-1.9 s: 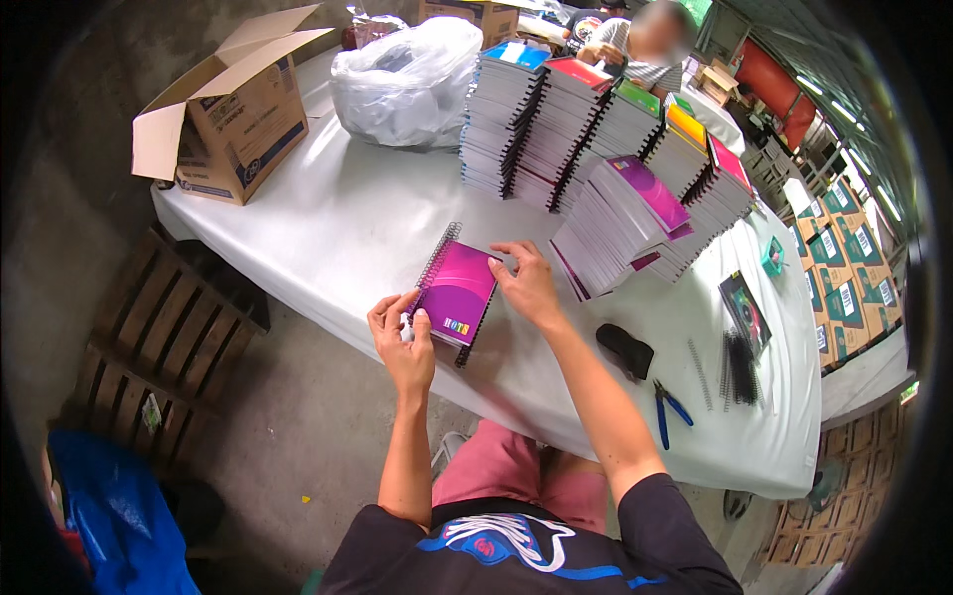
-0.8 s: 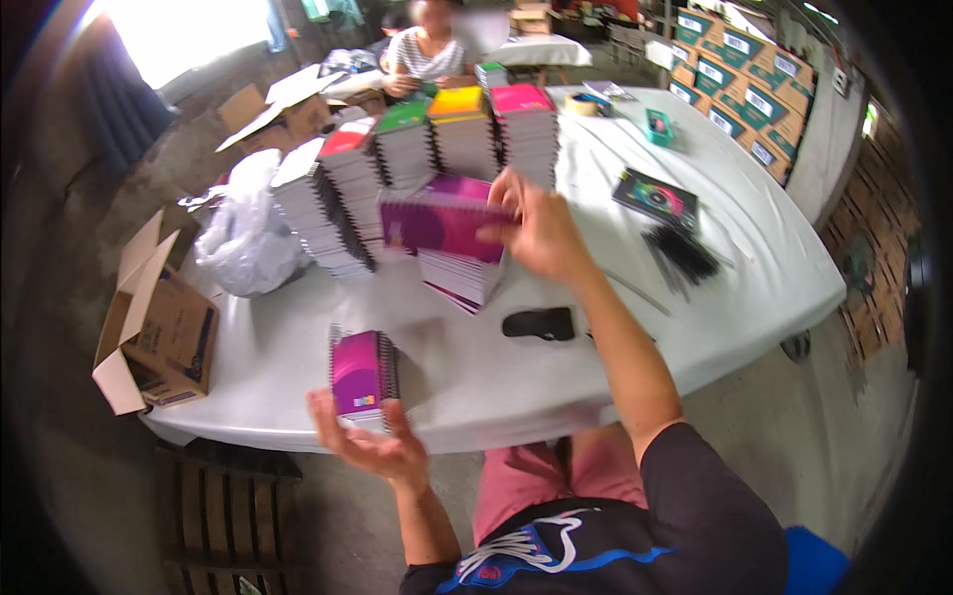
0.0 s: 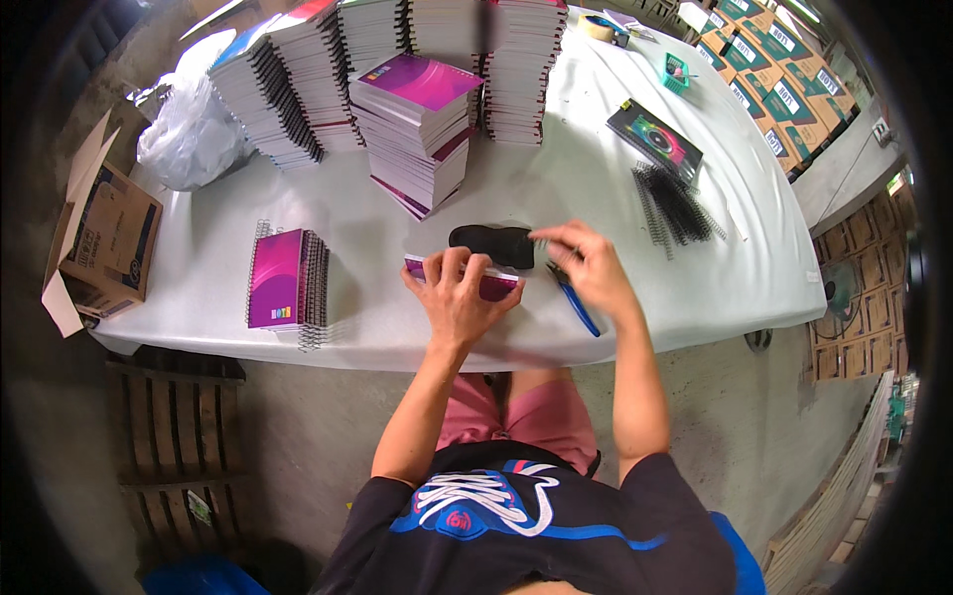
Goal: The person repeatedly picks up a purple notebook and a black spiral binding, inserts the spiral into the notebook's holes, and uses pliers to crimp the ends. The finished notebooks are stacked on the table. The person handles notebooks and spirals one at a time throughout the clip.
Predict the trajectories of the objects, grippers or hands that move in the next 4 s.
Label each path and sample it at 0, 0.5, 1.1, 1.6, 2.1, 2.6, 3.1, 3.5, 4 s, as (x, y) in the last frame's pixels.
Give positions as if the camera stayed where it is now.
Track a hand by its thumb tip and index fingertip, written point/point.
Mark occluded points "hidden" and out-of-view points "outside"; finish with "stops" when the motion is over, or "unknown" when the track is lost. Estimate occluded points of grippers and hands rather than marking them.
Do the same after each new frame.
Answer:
purple notebook: (463, 278) (470, 273) (473, 269) (473, 270) (477, 277) (442, 302) (445, 298) (460, 301) (459, 300)
black spiral coil: (548, 253) (566, 280) (568, 267) (565, 286) (554, 291) (504, 305) (520, 314) (509, 316) (499, 315)
black rubber pad: (493, 245) (493, 245) (493, 245) (493, 245) (493, 245) (532, 240) (538, 300) (511, 280) (477, 296)
left hand: (515, 285)/(484, 261) (519, 279)/(490, 252) (523, 279)/(494, 253) (526, 280)/(492, 257) (508, 285)/(487, 263) (484, 311)/(446, 299) (501, 314)/(459, 292) (490, 317)/(447, 287) (485, 312)/(423, 265)
right hand: (549, 250)/(537, 234) (540, 284)/(534, 272) (542, 271)/(537, 257) (540, 275)/(531, 275) (542, 278)/(528, 268) (533, 256)/(523, 237) (534, 292)/(518, 285) (522, 281)/(505, 267) (496, 290)/(468, 278)

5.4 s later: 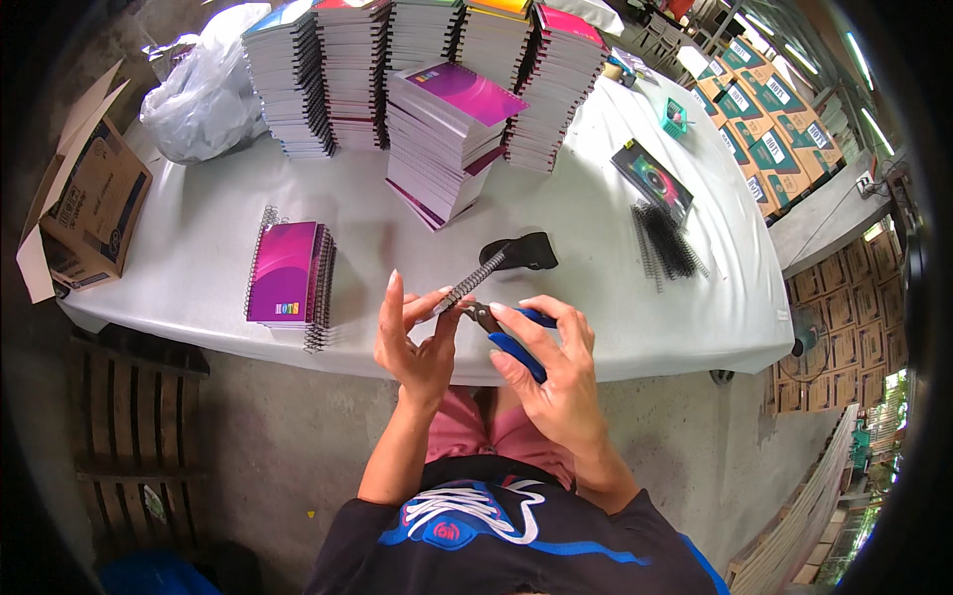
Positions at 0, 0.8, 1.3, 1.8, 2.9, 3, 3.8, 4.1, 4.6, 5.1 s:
purple notebook: (465, 292) (405, 272) (276, 327) (288, 273) stops
purple notebook: (466, 92) (466, 92) (466, 92) (466, 92) (466, 195) (458, 233) (454, 300) (459, 298) (460, 304) (468, 303)
black spiral coil: (471, 281) (401, 244) (295, 314) (261, 258) (254, 265) stops
black spiral coil: hidden hidden hidden hidden hidden hidden (640, 227) (627, 227) (547, 310) (542, 317)
blue-handled pliers: (506, 330) (582, 311) (598, 311) stops
left hand: (461, 297)/(390, 271) (349, 301)/(291, 285) (300, 329)/(223, 284) (256, 292)/(253, 276) (434, 324)/(400, 292) (467, 325)/(446, 287) (502, 311)/(475, 298) (505, 305)/(475, 295) (508, 314)/(477, 300) (514, 323)/(478, 295)
right hand: (495, 359)/(502, 309) (558, 319)/(574, 289) (323, 319)/(271, 230) (300, 253)/(306, 215) (495, 204)/(525, 181) (491, 239)/(518, 215) (651, 242)/(649, 214) (622, 248)/(613, 213) (527, 314)/(523, 299) (527, 308)/(522, 292)

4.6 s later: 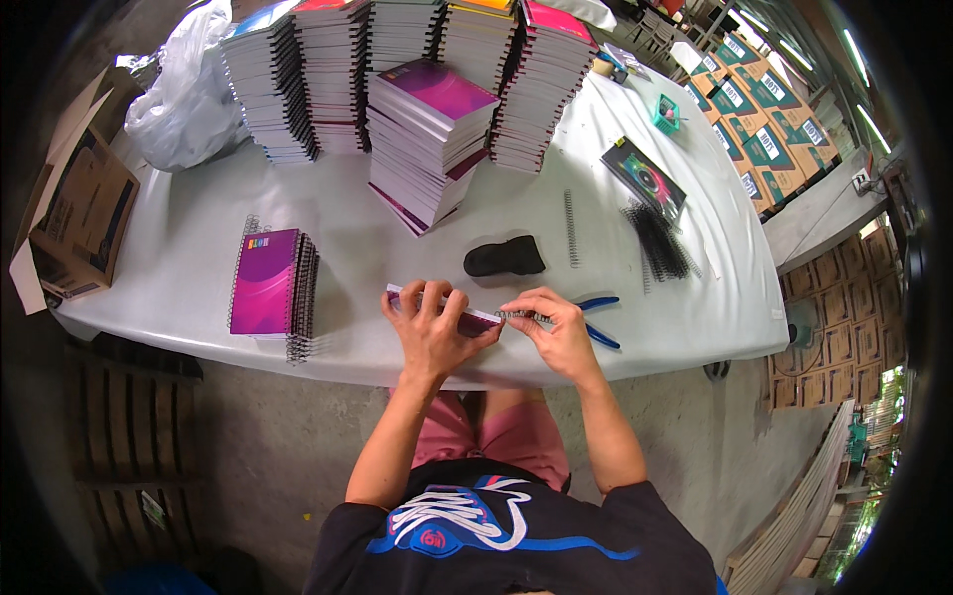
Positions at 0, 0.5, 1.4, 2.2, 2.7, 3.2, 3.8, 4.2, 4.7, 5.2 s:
purple notebook: (444, 311) (452, 311) (462, 309) (470, 316) (460, 318) (465, 316) (459, 300) (441, 294) (437, 284) (380, 315)
black spiral coil: (533, 317) (527, 325) (548, 339) (506, 326) (491, 328) (479, 306) (476, 289) (452, 284) (457, 270) (374, 285)
blue-handled pliers: (587, 318) (587, 318) (587, 318) (587, 318) (587, 318) (587, 318) (506, 348) (486, 335) (471, 373) (539, 307)
black rubber pad: (505, 257) (505, 257) (561, 316) (508, 285) (458, 314) (497, 238) stops
left hand: (493, 321)/(462, 308) (499, 330)/(462, 302) (502, 328)/(459, 296) (487, 326)/(436, 281) (483, 332)/(420, 278) (455, 302)/(418, 277) (461, 303)/(393, 262) (445, 304)/(355, 266) (440, 306)/(378, 291) (316, 330)/(297, 313)
right hand: (512, 321)/(508, 306) (511, 316)/(507, 299) (540, 305)/(529, 300) (516, 295)/(499, 279) (487, 297)/(463, 287) (530, 262)/(527, 228) (507, 373)/(516, 326) (481, 364)/(491, 313) (499, 366)/(462, 356) (508, 323)/(528, 278)

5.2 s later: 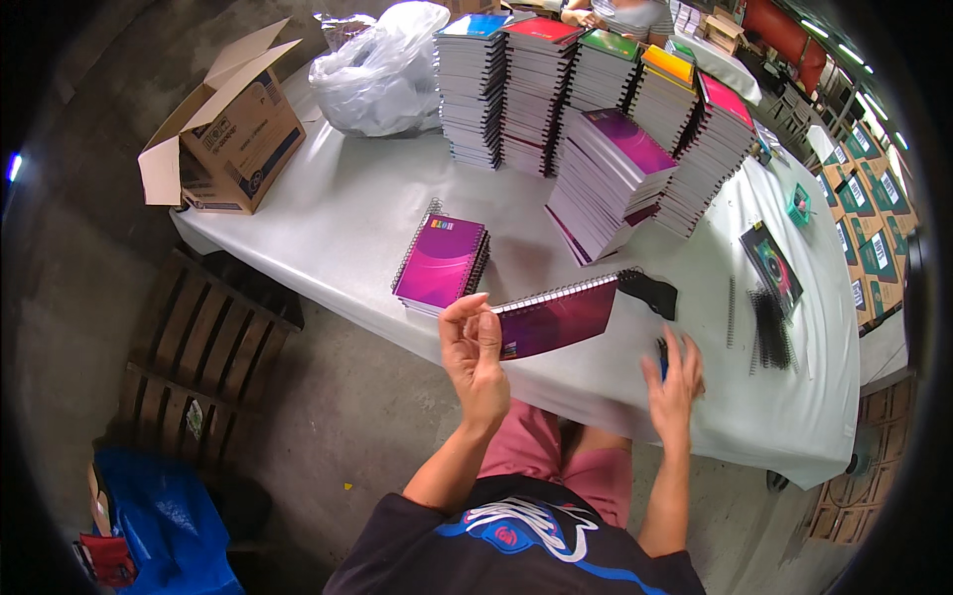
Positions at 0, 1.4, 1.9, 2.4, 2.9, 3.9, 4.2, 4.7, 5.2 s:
purple notebook: (554, 318) (438, 260) stops
purple notebook: (628, 140) (628, 140) (628, 142) (597, 317) (601, 335) (596, 337) (600, 342) (602, 349) (606, 349)
black spiral coil: (558, 292) (414, 244) stops
black spiral coil: (731, 311) (731, 311) (731, 311) (731, 311) (735, 304) (670, 375) (664, 374) (650, 377) (663, 387)
black rubber pad: (649, 293) (649, 293) (649, 293) (649, 293) (649, 293) (649, 293) (649, 293) (685, 323) (674, 371)
left hand: (492, 314)/(478, 295) (376, 287)/(387, 268) (370, 292)/(354, 274) (627, 355)/(639, 320) (632, 359)/(619, 332) (629, 367)/(613, 322) (628, 370)/(611, 327) (629, 372)/(601, 341) (630, 374)/(605, 337)
right hand: (637, 362)/(663, 328) (471, 201)/(477, 190) (648, 148)/(657, 156) (628, 329)/(637, 317) (725, 301)/(734, 281) (653, 360)/(647, 339) (645, 374)/(642, 347) (663, 339)/(659, 319) (658, 358)/(646, 348)

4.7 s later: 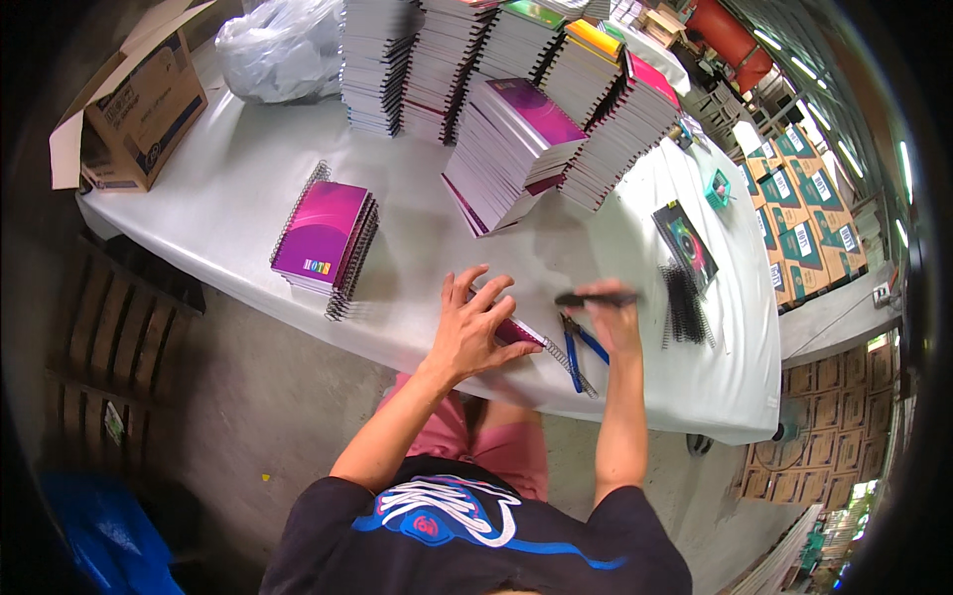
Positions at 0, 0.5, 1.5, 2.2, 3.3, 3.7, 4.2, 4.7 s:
purple notebook: (503, 324) (507, 324) (498, 340) (505, 328) (508, 297) (500, 286) (397, 270) (263, 284)
black spiral coil: (557, 356) (572, 366) (534, 359) (531, 328) (539, 282) (517, 268) (377, 227) (266, 265)
blue-handled pliers: (578, 345) (578, 345) (578, 345) (578, 345) (520, 351) (550, 334) (590, 350) (590, 350)
black rubber pad: (594, 299) (583, 349) (515, 314) (611, 280) (614, 289) stops
left hand: (534, 349)/(503, 316) (535, 351)/(506, 312) (514, 360)/(474, 292) (475, 293)/(463, 275) (491, 304)/(449, 250) (474, 283)/(418, 238) (308, 272)/(307, 256) (277, 268)/(240, 245)
right hand: (570, 315)/(565, 294) (565, 335)/(551, 324) (525, 325)/(518, 304) (598, 294)/(616, 272) (511, 372)/(517, 332) (542, 350)/(549, 320) (500, 279)/(486, 230) (319, 284)/(251, 193)

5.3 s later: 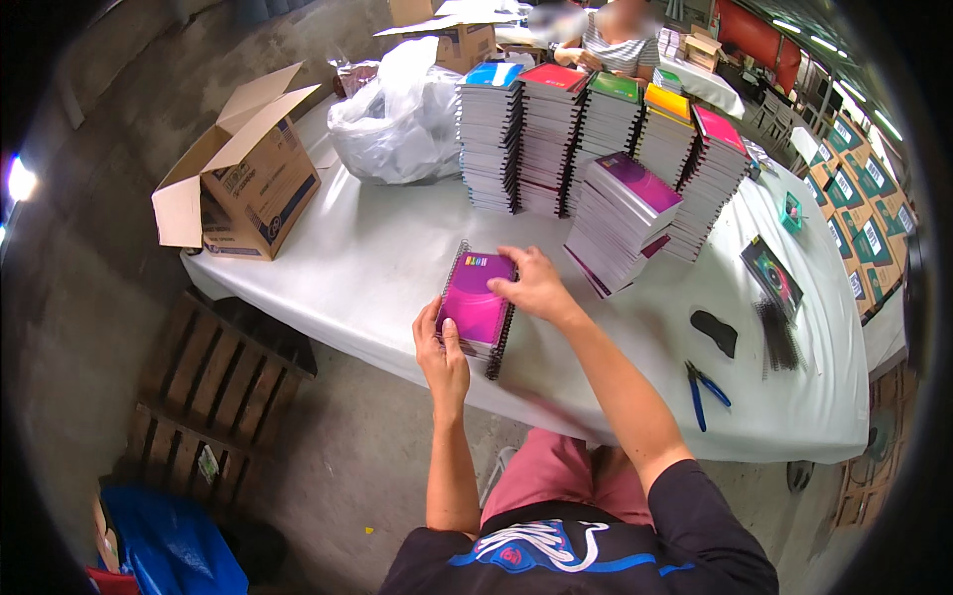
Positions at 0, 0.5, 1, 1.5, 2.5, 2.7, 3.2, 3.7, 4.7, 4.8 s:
purple notebook: (639, 181) (641, 184) (630, 170) (631, 169) (637, 362) (643, 358) (631, 361) stops
black spiral coil: hidden hidden hidden hidden hidden hidden (771, 325) (702, 379) (690, 407) (682, 393)
left hand: (443, 318)/(434, 299) (426, 331)/(408, 314) (524, 337)/(504, 317) (578, 350)/(579, 332) (632, 374)/(646, 351) (656, 387)/(644, 358) (660, 378)/(640, 357) (653, 383)/(634, 364) (659, 385)/(639, 360) (658, 390)/(637, 360)
right hand: (489, 286)/(502, 246) (652, 190)/(669, 188) (639, 186)/(658, 175) (647, 181)/(657, 170) (665, 383)/(686, 335) (749, 332)/(770, 305) (770, 319)/(767, 309) (689, 380)/(685, 364) (674, 390)/(670, 370) (679, 382)/(674, 364)

